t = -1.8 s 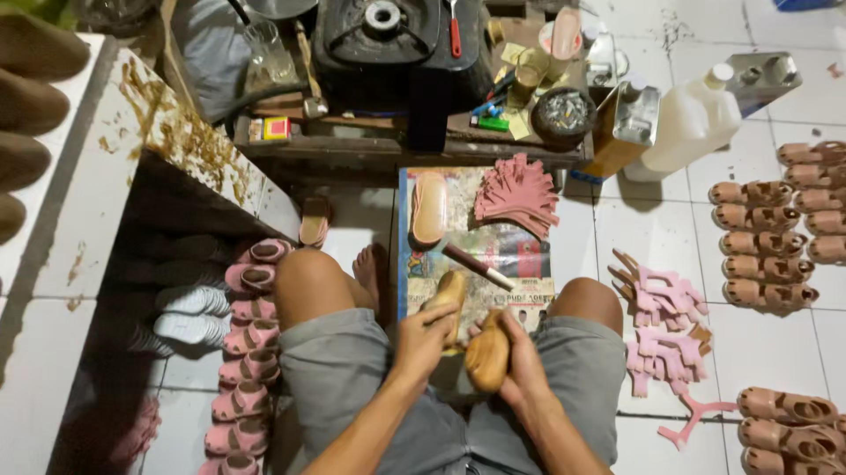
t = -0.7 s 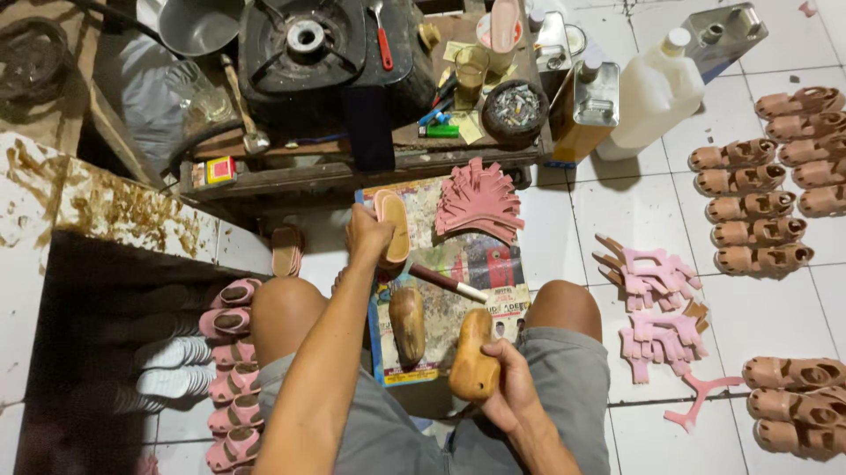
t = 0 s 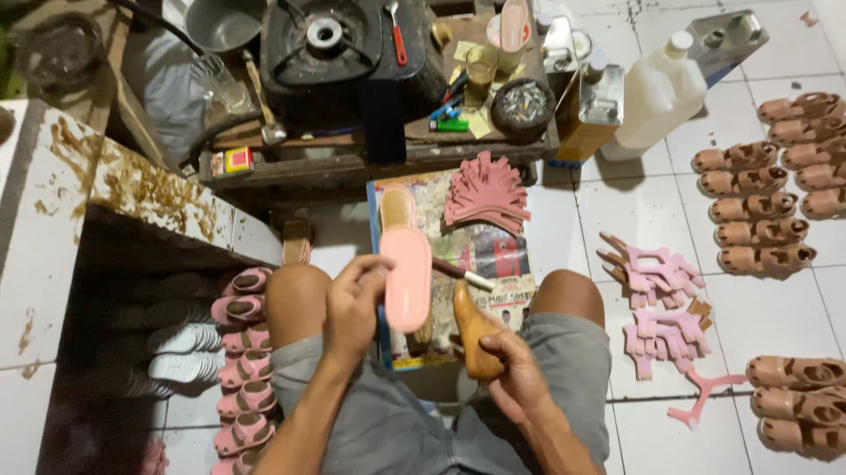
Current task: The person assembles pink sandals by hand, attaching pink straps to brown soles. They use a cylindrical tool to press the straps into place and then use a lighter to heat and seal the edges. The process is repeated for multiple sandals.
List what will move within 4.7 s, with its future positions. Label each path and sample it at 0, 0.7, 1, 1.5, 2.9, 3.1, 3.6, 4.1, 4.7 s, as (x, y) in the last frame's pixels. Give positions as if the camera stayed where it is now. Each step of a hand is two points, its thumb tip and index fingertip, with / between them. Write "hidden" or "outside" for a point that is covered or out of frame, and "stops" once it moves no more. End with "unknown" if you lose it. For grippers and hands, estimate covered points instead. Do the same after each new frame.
light wooden shoe last: (476, 332) (475, 321) (475, 332) (427, 301) (498, 212) (496, 247) (464, 355) (497, 372) (453, 328)
pink and tan insole: (406, 277) (446, 267) (450, 275) hidden (493, 174) (486, 200) (428, 290) (470, 303) (428, 271)
pink fan-shaped sandal upper: (486, 195) (486, 195) (486, 195) (486, 195) (571, 245) (574, 277) (535, 331) (568, 338) (531, 312)
left hand: (382, 262)/(393, 251) (500, 380)/(432, 273) (495, 392)/(437, 282) (442, 321)/(405, 263) (519, 233)/(490, 173) (518, 296)/(468, 205) (493, 420)/(418, 286) (528, 454)/(458, 301) (485, 391)/(421, 276)
right hand: (484, 336)/(467, 306) (484, 367)/(517, 324) (497, 375)/(518, 337) (463, 366)/(475, 314) (579, 252)/(575, 235) (537, 314)/(557, 286) (485, 377)/(517, 343) (503, 381)/(543, 347) (488, 359)/(508, 321)

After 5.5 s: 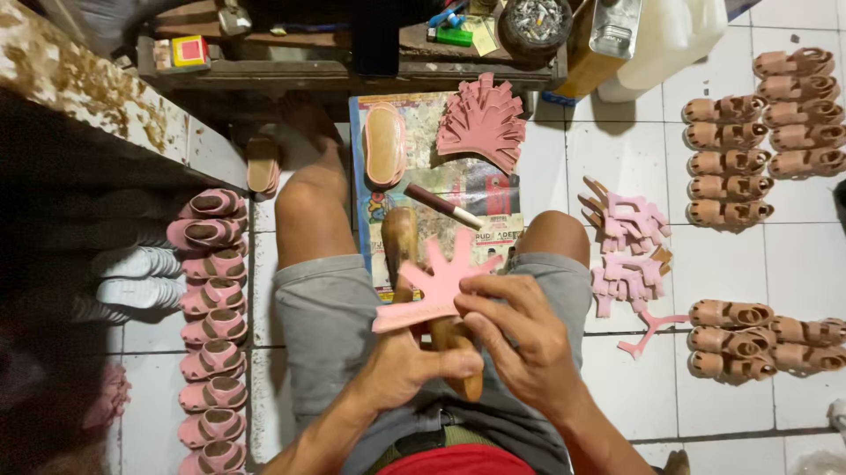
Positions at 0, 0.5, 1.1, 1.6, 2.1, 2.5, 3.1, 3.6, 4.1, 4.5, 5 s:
light wooden shoe last: (457, 348) (445, 422) outside outside outside outside outside outside outside outside outside
pink fan-shaped sandal upper: (439, 288) (447, 364) (423, 422) (424, 414) (420, 416) (419, 417) (419, 424) (401, 442) (393, 451) outside (428, 425)
left hand: (470, 365)/(458, 281) (455, 465)/(462, 369) outside/(455, 407) (429, 461)/(425, 416) (425, 465)/(422, 417) (428, 467)/(427, 419) outside/(421, 423) outside/(396, 417) outside/(369, 435) outside outside/(430, 415)
right hand: (479, 323)/(474, 304) (459, 388)/(441, 346) (442, 459)/(421, 417) (445, 454)/(423, 420) (445, 458)/(426, 424) (445, 461)/(425, 421) (441, 472)/(429, 421) (454, 472)/(446, 470) (451, 468)/(437, 470) outside/(365, 418) outside/(424, 425)

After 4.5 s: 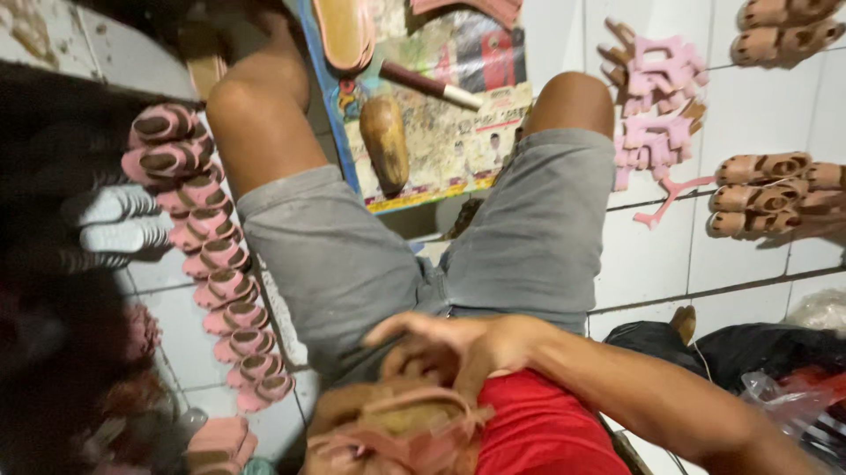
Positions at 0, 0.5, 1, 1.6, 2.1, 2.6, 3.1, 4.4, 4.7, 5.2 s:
light wooden shoe last: (412, 425) (457, 418) (494, 413) (459, 388) (461, 403) (494, 417) (514, 418) (461, 419) (455, 421) (463, 426)
pink fan-shaped sandal upper: (412, 446) (450, 359) (510, 359) (460, 322) (462, 343) (511, 373) (466, 425) (472, 399) (464, 401) (469, 414)
left hand: (393, 445)/(425, 391) (444, 403)/(440, 329) (467, 380)/(464, 370) (415, 335)/(438, 316) (414, 353)/(433, 348) (454, 373)/(463, 378) (481, 428)/(517, 397) (471, 418)/(452, 362) (461, 421)/(448, 373) (463, 441)/(447, 392)
right hand: (456, 421)/(372, 342) (473, 394)/(435, 341) (537, 373)/(492, 334) (482, 331)/(447, 285) (489, 349)/(450, 300) (552, 373)/(508, 344) (572, 431)/(533, 420) (462, 342)/(481, 342) (476, 344)/(467, 310) (489, 382)/(468, 375)

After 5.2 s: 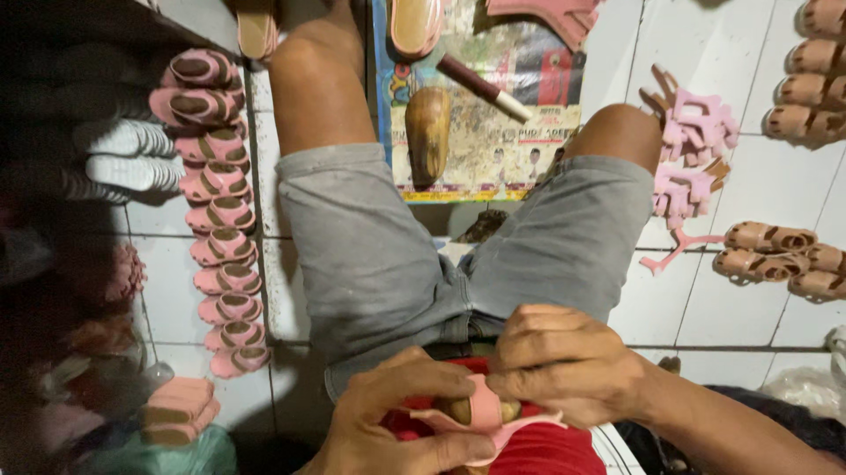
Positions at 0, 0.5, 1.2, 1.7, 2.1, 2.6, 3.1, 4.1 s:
light wooden shoe last: (473, 435) (481, 470) (440, 434) (442, 439) (462, 461) (456, 427) (457, 434) (499, 409)
pink fan-shaped sandal upper: (485, 424) (496, 472) (431, 419) (436, 423) (444, 458) (457, 405) (463, 412) (498, 402)
left hand: (470, 451)/(463, 397) outside/(461, 440) (404, 418)/(409, 369) (424, 430)/(425, 377) (460, 456)/(471, 421) (449, 422)/(446, 368) (451, 427)/(453, 368) (484, 422)/(461, 384)
right hand: (515, 395)/(494, 383) (507, 468)/(504, 447) (470, 373)/(459, 362) (465, 369)/(464, 378) (499, 448)/(370, 337) (491, 354)/(493, 362) (492, 352)/(499, 364) (522, 417)/(500, 353)

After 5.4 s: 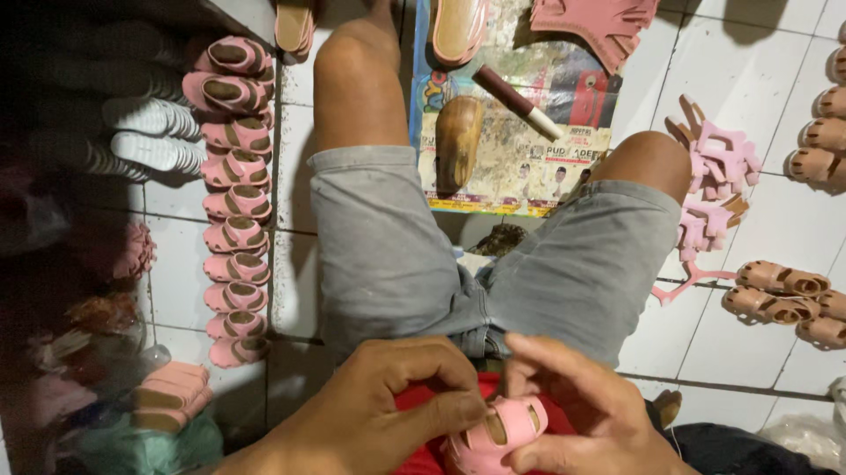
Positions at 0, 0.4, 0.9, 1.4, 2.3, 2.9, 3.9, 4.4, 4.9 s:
light wooden shoe last: (494, 442) (503, 451) (507, 448) (418, 348) (509, 168) stops
pink fan-shaped sandal upper: (502, 435) (507, 444) (517, 444) (432, 338) (541, 153) stops
pink Y-shaped heel strap: (693, 277) (693, 277) (693, 277) (693, 277) (706, 290) (599, 320) (609, 311) (655, 289) (500, 261)
left hand: (476, 412)/(470, 409) (480, 412)/(475, 414) (481, 427)/(507, 360) (406, 330)/(432, 312) (500, 179)/(518, 126) (488, 171)/(492, 128) (521, 169)/(505, 138) (576, 263)/(554, 270) (522, 254)/(512, 288)
right hand: (523, 469)/(514, 343) outside/(526, 367) (520, 458)/(524, 387) (506, 343)/(525, 270) (774, 284)/(786, 291) (684, 313)/(682, 328) (682, 291)/(672, 301) (764, 302)/(777, 288) (551, 342)/(555, 326)

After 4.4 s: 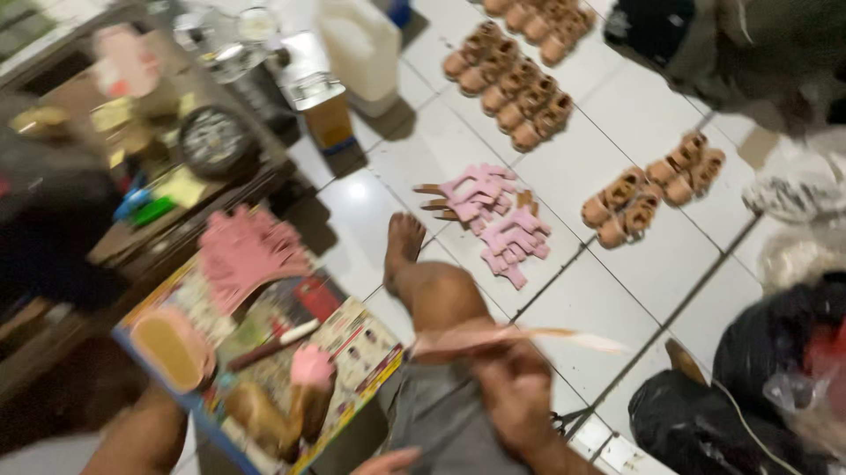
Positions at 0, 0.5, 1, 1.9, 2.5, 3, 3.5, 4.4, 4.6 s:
light wooden shoe last: (309, 396) (309, 396) (309, 396) (309, 396) (321, 379) (312, 429) (289, 473) stops
pink fan-shaped sandal upper: (312, 365) (312, 365) (312, 365) (312, 365) (326, 363) (279, 424) (247, 474) outside outside
pink Y-shaped heel strap: (502, 338) (397, 434) (409, 468) (383, 461) (437, 361) (375, 391) (367, 414) (358, 425) (364, 422)
left hand: (410, 407)/(418, 415) (357, 459)/outside outside outside (333, 382)/(273, 345) (287, 451)/(300, 410) outside/(275, 453) outside/(259, 467) outside/(260, 465)
right hand: (479, 354)/(472, 340) outside outside outside/(351, 470) (409, 424)/(409, 420) (353, 466)/(344, 454) outside/(323, 474) outside/(310, 464) outside/(311, 453)

